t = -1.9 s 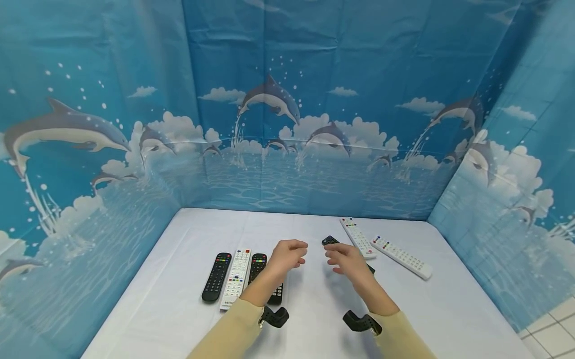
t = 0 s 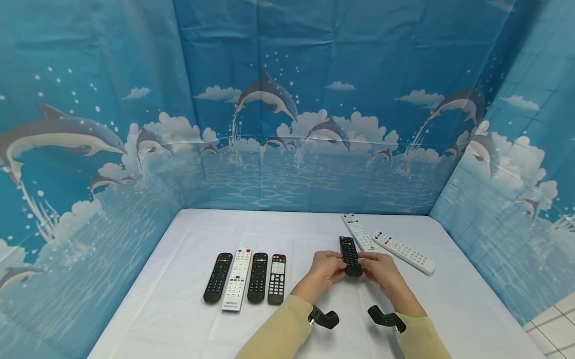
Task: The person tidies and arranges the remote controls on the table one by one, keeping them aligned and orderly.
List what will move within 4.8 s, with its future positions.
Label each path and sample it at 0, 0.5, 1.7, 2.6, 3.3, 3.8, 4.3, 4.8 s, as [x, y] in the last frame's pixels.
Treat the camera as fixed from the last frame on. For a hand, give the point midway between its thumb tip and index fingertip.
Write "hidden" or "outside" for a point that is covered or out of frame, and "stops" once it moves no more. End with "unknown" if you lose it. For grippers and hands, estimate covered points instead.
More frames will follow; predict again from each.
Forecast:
long black remote control: [350, 256] [344, 255] [312, 262] [299, 272] [298, 275] stops
left hand: [355, 261] [347, 260] [313, 267] [301, 275] [300, 278] [299, 280] [303, 275] [306, 276]
right hand: [367, 258] [362, 256] [330, 265] [317, 276] [316, 279] [317, 283] stops

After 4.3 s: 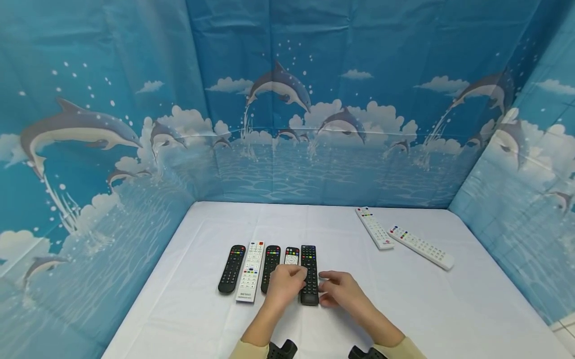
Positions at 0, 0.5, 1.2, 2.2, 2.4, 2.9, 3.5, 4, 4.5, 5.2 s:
left hand: [315, 271] [317, 272] [310, 265] [345, 237] [360, 227] [374, 227] [381, 235] [380, 242] [377, 239] [377, 238]
right hand: [330, 282] [329, 282] [331, 281] [385, 243] [393, 236] [400, 234] [399, 240] [398, 241] [395, 242] [392, 241]

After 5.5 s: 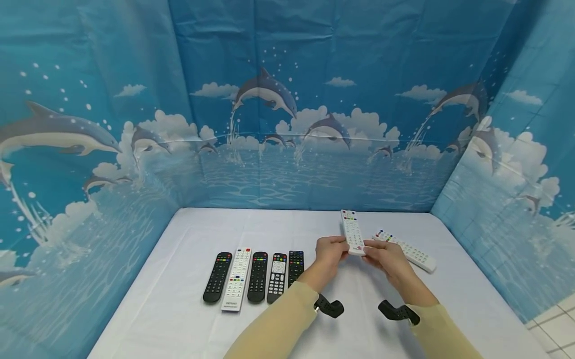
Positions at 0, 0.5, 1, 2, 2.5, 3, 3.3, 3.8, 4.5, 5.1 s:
white remote control with red logo: [352, 232] [343, 238] [332, 253] [321, 276] stops
left hand: [357, 242] [346, 249] [336, 266] [324, 291] [323, 291] [316, 285] [315, 283] [326, 288] [363, 265] [390, 252]
right hand: [372, 245] [362, 252] [351, 266] [341, 288] [339, 289] [344, 288] [345, 290] [344, 290] [381, 262] [409, 253]

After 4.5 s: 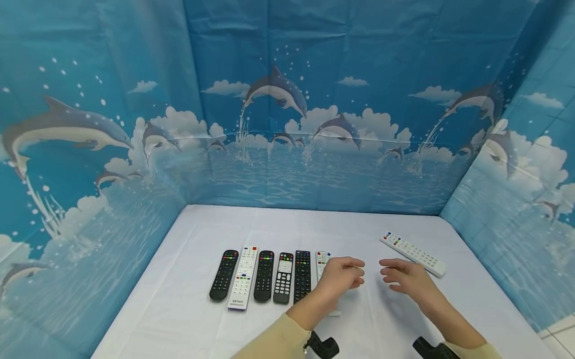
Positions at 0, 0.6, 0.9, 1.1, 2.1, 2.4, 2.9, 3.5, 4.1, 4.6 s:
white remote control with colored buttons: [413, 253] [413, 253] [413, 253] [413, 253] [407, 257] [403, 259] [401, 262] [400, 260] [376, 262] [360, 279]
left hand: [372, 268] [399, 256] [402, 259] [401, 257] [406, 265] [406, 267] [408, 272] [407, 270] [382, 272] [366, 286]
right hand: [390, 265] [419, 257] [433, 251] [437, 248] [429, 259] [422, 262] [420, 266] [418, 264] [394, 269] [378, 280]

